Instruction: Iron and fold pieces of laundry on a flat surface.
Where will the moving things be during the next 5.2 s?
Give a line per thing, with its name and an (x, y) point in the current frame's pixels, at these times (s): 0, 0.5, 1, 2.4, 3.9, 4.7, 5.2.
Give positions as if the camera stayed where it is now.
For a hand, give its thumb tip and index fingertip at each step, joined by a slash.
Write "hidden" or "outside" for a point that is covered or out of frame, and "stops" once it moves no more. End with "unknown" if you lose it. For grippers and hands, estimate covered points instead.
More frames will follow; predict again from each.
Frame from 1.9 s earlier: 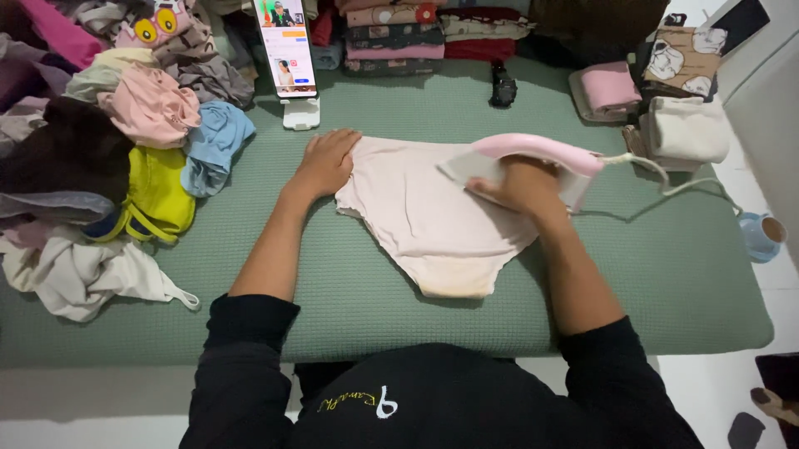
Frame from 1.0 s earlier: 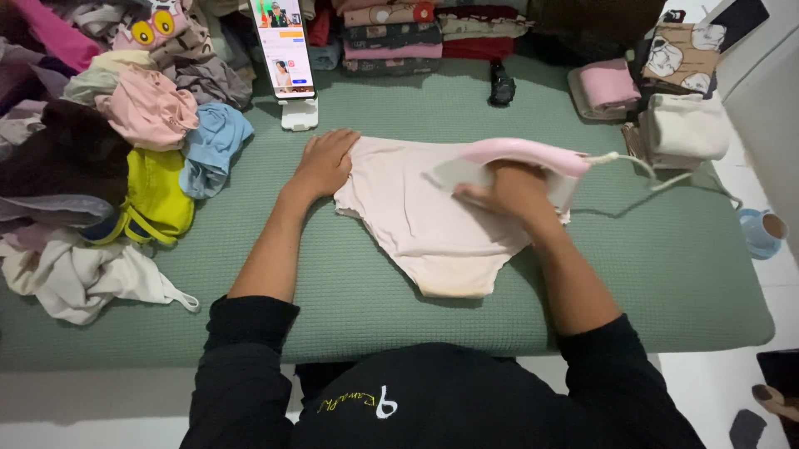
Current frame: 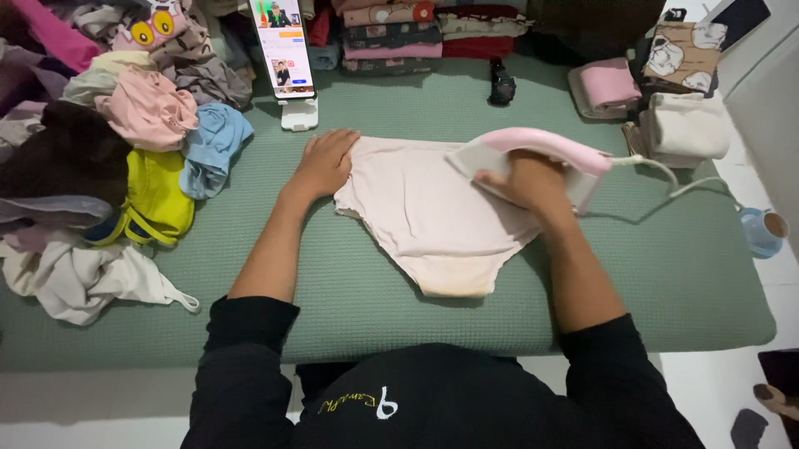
pale pink underwear: (447, 206) (447, 206) (447, 206) (447, 206) (501, 51) (470, 208) (459, 174)
pink and white iron: (533, 163) (479, 196) (540, 162) (616, 164) (627, 161) stops
left hand: (346, 156)/(356, 133) (347, 158)/(358, 133) (346, 157)/(357, 133) (347, 156)/(357, 133) (328, 27)/(318, 8) (360, 202)/(362, 191) (366, 129)/(360, 103)
right hand: (475, 180)/(505, 153) (430, 219)/(451, 189) (480, 175)/(514, 148) (555, 152)/(598, 136) (657, 56)/(651, 38) (580, 197)/(579, 189) (539, 139)/(551, 115)

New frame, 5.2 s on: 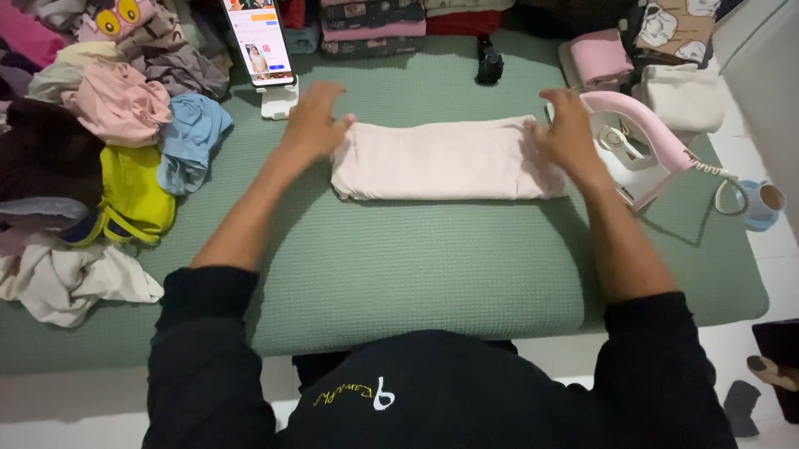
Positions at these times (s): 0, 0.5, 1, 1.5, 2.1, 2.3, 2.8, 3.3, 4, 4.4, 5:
pink and white iron: (622, 143) (622, 143) (622, 143) (622, 143) (622, 143) (622, 143) (622, 143) (622, 143) (622, 143) (618, 140) (537, 164)
left hand: (350, 117)/(342, 89) (361, 216)/(355, 193) (363, 192)/(359, 186) (361, 192)/(359, 187) (335, 198)/(332, 189) (343, 169)/(324, 174) (347, 163)/(340, 148) (436, 169)/(433, 131) (402, 166)/(383, 127) stops
right hand: (530, 120)/(543, 94) (539, 204)/(545, 191) (540, 200)/(538, 190) (537, 194)/(538, 191) (558, 199)/(555, 195) (537, 175)/(545, 160) (490, 177)/(505, 143) (441, 168)/(452, 132) (500, 141)/(528, 117) (573, 140)/(613, 119) (483, 170)/(515, 151)

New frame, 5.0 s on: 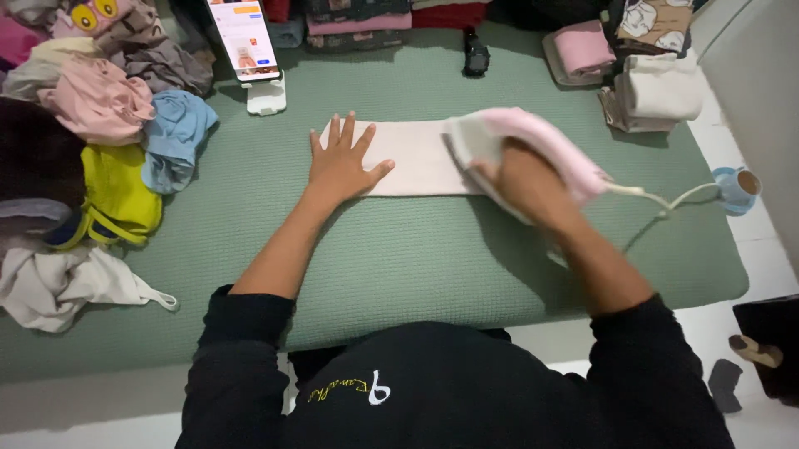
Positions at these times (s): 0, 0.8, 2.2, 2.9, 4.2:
pink and white iron: (527, 160) (533, 152) (564, 171) (539, 145) (556, 159)
left hand: (393, 167)/(371, 126) (436, 171)/(426, 130) (435, 173)/(417, 126) stops
right hand: (473, 166)/(504, 147) (487, 148)/(517, 126) (508, 162)/(545, 142) (492, 141)/(526, 119) (504, 155)/(535, 140)

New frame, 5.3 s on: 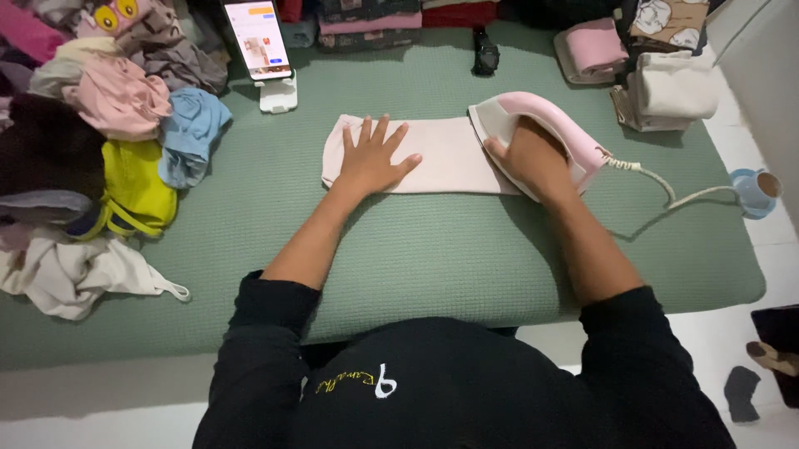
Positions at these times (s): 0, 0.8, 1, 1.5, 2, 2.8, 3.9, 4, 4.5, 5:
pink and white iron: (537, 142) (465, 135) (471, 146) (466, 153) (484, 169) (473, 170) (460, 148) (461, 132) (493, 174) (492, 166)
left hand: (419, 161)/(404, 125) (340, 120)/(326, 122) (341, 120)/(332, 126) (353, 118)/(345, 107) (368, 159)/(362, 131) (363, 159)/(364, 136) (364, 159)/(363, 135) (363, 160)/(362, 134) (354, 162)/(360, 137) (327, 165)/(328, 158)
right hand: (485, 144)/(517, 118) (420, 144)/(443, 111) (426, 157)/(450, 124) (418, 165)/(445, 137) (439, 192)/(456, 155) (436, 205)/(447, 166) (417, 171)/(435, 140) (416, 157)/(435, 126) (451, 204)/(463, 161) (445, 195)/(462, 154)

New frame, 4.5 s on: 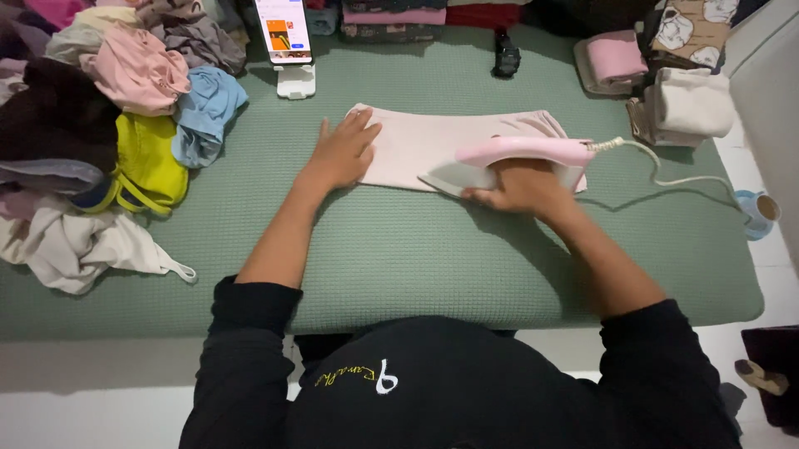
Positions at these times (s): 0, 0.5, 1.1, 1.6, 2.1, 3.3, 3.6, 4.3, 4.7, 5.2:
pink and white iron: (509, 168) (509, 160) (501, 151) (501, 152) (501, 152) (491, 173) (476, 141) (452, 139) (533, 154) (573, 146)
left hand: (368, 150)/(376, 125) (342, 151)/(344, 144) (352, 180)/(351, 159) (317, 150)/(327, 138) (344, 170)/(349, 162) (359, 174)/(356, 141) (348, 160)/(350, 136) (341, 161)/(342, 130) stops
right hand: (466, 197)/(480, 155) (460, 187)/(478, 147) (450, 176)/(468, 143) (449, 177)/(468, 142) (449, 175)/(468, 142) (442, 198)/(460, 160) (428, 164)/(446, 132) (410, 162)/(424, 129) (479, 174)/(506, 148) (516, 145)/(550, 126)

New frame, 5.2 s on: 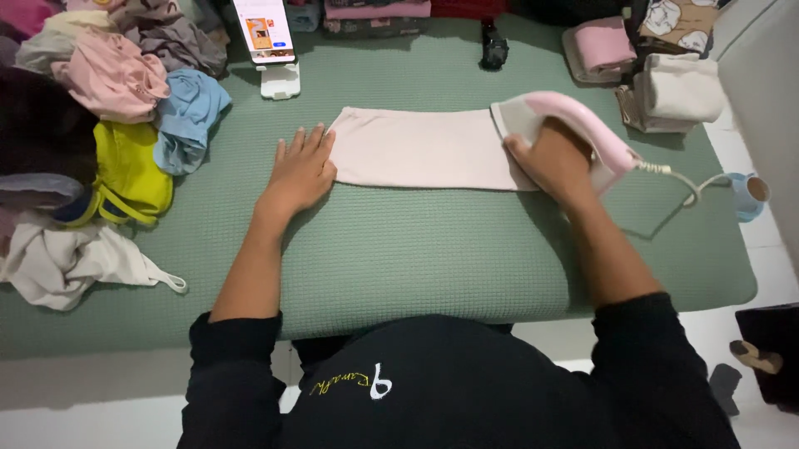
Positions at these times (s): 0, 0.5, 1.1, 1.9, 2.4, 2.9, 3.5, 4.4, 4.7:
pink and white iron: (563, 141) (596, 178) (563, 127) (500, 136) (483, 146) (489, 169) (483, 156) (490, 152) (504, 183)
left hand: (328, 164)/(330, 132) (329, 162)/(330, 131) (352, 166)/(357, 136) (387, 186)/(386, 153) (370, 171)/(364, 144) (368, 168)/(359, 137) (371, 147)/(371, 118) stops
right hand: (506, 142)/(540, 121) (537, 169)/(574, 153) (507, 125)/(546, 104) (450, 150)/(476, 121) (431, 169)/(453, 136) (438, 195)/(459, 157) (434, 181)/(455, 146) (435, 177)/(458, 145) (448, 199)/(470, 160)

